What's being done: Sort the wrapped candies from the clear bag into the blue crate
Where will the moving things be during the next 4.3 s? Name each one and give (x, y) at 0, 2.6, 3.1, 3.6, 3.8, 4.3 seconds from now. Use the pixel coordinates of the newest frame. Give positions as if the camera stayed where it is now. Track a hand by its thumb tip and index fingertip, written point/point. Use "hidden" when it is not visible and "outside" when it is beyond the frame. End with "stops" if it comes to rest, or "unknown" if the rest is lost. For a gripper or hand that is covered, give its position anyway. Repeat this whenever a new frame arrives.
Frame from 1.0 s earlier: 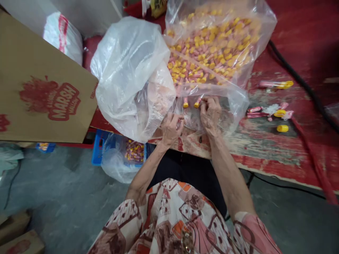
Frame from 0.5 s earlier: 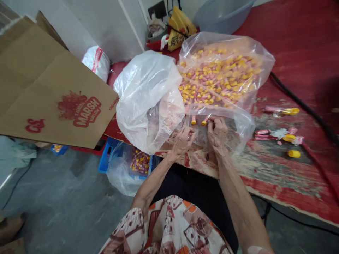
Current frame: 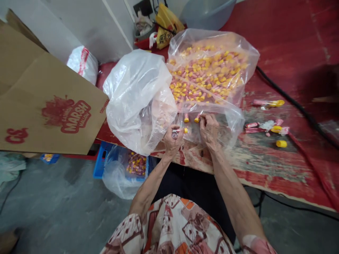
pink candy tube with yellow cap: (182, 131) hidden hidden hidden hidden (177, 143)
left hand: (182, 129)/(180, 128) (182, 149)/(172, 143) (187, 144)/(187, 134) (185, 142)/(189, 133) (180, 142)/(185, 132) (178, 136)/(181, 132)

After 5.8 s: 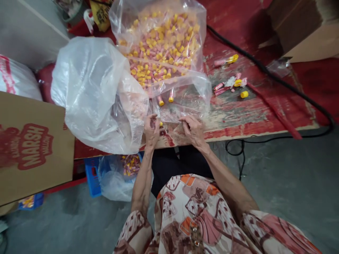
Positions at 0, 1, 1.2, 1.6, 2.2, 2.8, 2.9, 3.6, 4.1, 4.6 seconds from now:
pink candy tube with yellow cap: (157, 124) (159, 128) (154, 126) (159, 127) (158, 127) (139, 154) (133, 158) hidden hidden hidden
left hand: (157, 118)/(156, 116) (158, 122)/(153, 124) (153, 121)/(149, 125) (161, 123)/(153, 124) (159, 122)/(158, 124) (140, 147)/(141, 149) (134, 153)/(134, 157) (158, 123)/(156, 128) (149, 123)/(155, 128) (145, 125)/(152, 124)

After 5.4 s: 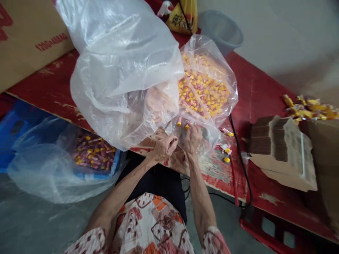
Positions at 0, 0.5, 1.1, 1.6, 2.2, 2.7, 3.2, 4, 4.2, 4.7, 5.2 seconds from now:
pink candy tube with yellow cap: hidden hidden (193, 134) (188, 132) (186, 128) (179, 132) (176, 133) (174, 136) (176, 137) hidden hidden
left hand: (176, 141)/(178, 142) (170, 135)/(176, 134) (170, 134)/(174, 134) (135, 101)/(137, 98) (136, 101)/(134, 98) (129, 104)/(128, 103) (136, 105)/(132, 105) (172, 128)/(170, 130) (177, 134)/(175, 134) (178, 134)/(175, 133) (181, 137)/(179, 137)

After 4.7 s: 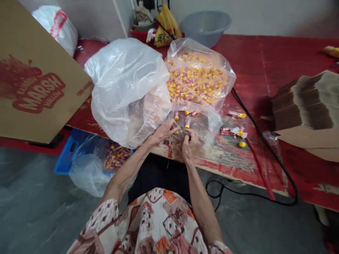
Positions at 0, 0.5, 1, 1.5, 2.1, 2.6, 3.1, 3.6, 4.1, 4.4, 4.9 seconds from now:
pink candy tube with yellow cap: hidden hidden hidden hidden (200, 114) (175, 130) stops
left hand: (179, 128)/(176, 128) (182, 131)/(180, 131) (178, 127)/(177, 130) (175, 125)/(176, 125) (173, 127)/(173, 129) (161, 121)/(161, 123) (165, 122)/(165, 124) (166, 127)/(168, 125) (165, 129)/(168, 126) (167, 129)/(170, 125) (159, 124)/(159, 124)
right hand: (188, 135)/(184, 131) (190, 135)/(188, 129) (189, 136)/(186, 130) (194, 131)/(194, 122) (198, 114)/(198, 112) (175, 130)/(174, 129) (176, 130)/(175, 128) (172, 128)/(172, 126) (178, 129)/(180, 129) (176, 128)/(180, 131) (175, 127)/(175, 131)

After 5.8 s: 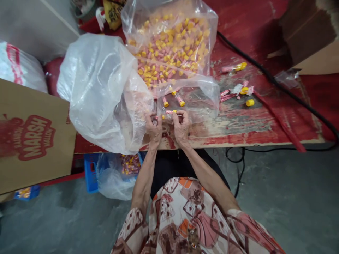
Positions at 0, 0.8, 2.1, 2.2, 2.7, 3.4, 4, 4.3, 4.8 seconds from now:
pink candy tube with yellow cap: (160, 117) hidden (160, 125) (160, 128) (160, 131) (163, 128) (160, 121) (159, 114) (158, 114)

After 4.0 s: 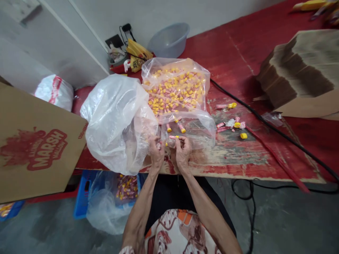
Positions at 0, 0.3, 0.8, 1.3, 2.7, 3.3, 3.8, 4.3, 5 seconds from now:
pink candy tube with yellow cap: (163, 145) (163, 139) (162, 138) (161, 138) (160, 142) (173, 138) (173, 132) stops
pink candy tube with yellow cap: (174, 137) (176, 137) (176, 137) (175, 138) (176, 138) (190, 137) (184, 140) (180, 138) (171, 147)
pink candy tube with yellow cap: hidden hidden hidden hidden (173, 163) hidden hidden (158, 144) (161, 144)
left hand: (163, 139)/(159, 138) (165, 136)/(162, 135) (167, 137)/(167, 138) (161, 135)/(160, 136) (152, 138)/(152, 137) (173, 144)/(174, 139) (177, 147)/(174, 147) (154, 143)/(158, 143) (165, 145)/(165, 145)
right hand: (177, 137)/(177, 140) (179, 137)/(179, 140) (180, 137)/(180, 141) (177, 138)/(177, 141) (179, 139)/(178, 140) (191, 137)/(192, 139) (186, 139)/(187, 141) (183, 139)/(184, 143) (178, 146)/(175, 144)

